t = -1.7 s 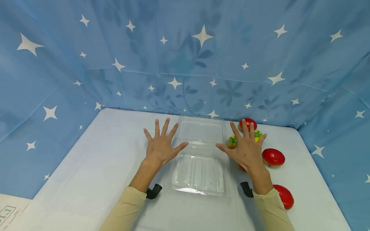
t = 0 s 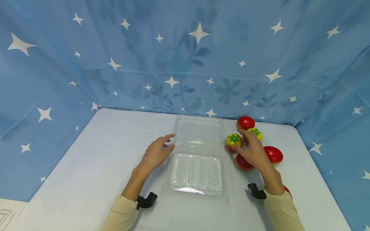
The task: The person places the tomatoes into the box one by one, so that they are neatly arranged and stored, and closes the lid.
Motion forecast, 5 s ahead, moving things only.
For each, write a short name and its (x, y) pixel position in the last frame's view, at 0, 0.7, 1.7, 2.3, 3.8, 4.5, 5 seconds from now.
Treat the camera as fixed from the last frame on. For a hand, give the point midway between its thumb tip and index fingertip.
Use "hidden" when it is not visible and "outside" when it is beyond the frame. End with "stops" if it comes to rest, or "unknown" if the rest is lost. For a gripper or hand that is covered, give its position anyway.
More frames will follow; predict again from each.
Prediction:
red and yellow tomato: (233, 142) (233, 142) (236, 134) (227, 134) (210, 140) (200, 144) (194, 146)
right hand: (239, 139) (239, 141) (240, 134) (232, 132) (214, 139) (204, 143) (199, 146)

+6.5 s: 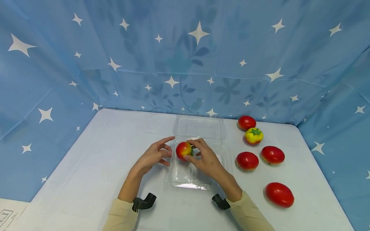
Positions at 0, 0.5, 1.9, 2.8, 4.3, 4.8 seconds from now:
right hand: (188, 150) (187, 151) (191, 151) (211, 145) (232, 143) (239, 145)

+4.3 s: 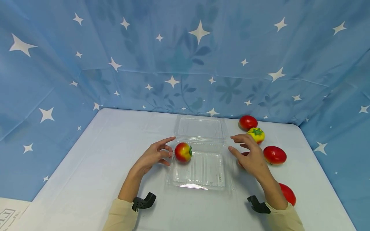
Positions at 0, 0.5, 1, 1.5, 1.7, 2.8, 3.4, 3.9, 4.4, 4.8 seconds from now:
red and yellow tomato: (246, 160) (246, 160) (246, 160) (246, 160) (246, 160) (248, 161) (247, 151) (244, 149) (239, 147) (238, 146)
right hand: (233, 144) (240, 146) (245, 148) (247, 151) (247, 152) (248, 159) (248, 148) (245, 145) (243, 143) (239, 143)

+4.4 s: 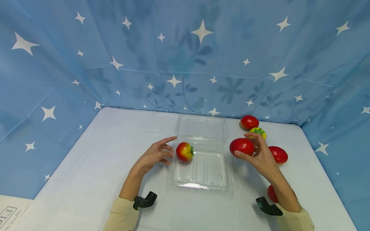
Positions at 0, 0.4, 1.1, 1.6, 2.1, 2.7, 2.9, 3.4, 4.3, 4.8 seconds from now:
red and yellow tomato: (242, 148) (241, 147) (232, 148) (227, 149) (219, 151) (214, 155) (211, 157) (206, 159) (194, 164) (189, 168)
right hand: (244, 144) (240, 143) (230, 146) (225, 147) (220, 149) (216, 152) (214, 153) (209, 156) (196, 162) (190, 167)

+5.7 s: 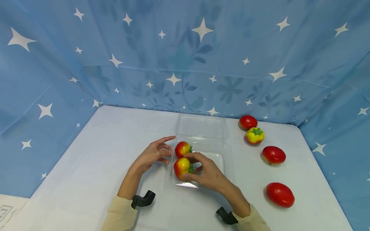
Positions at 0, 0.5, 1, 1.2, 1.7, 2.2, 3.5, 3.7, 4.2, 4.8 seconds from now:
right hand: (185, 167) (184, 169) (186, 168) (189, 166) (207, 158) (224, 152) (248, 149) (253, 149) (260, 154) (267, 161)

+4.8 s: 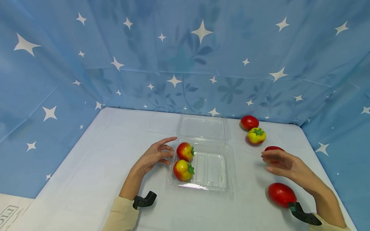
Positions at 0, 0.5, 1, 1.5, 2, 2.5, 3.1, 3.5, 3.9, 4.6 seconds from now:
red tomato: (282, 195) (282, 195) (282, 195) (282, 196) (277, 187) (266, 174) (255, 160) (247, 157) (242, 152) (228, 149)
right hand: (269, 162) (275, 172) (279, 180) (282, 192) (280, 180) (270, 168) (259, 155) (249, 153) (245, 150) (232, 149)

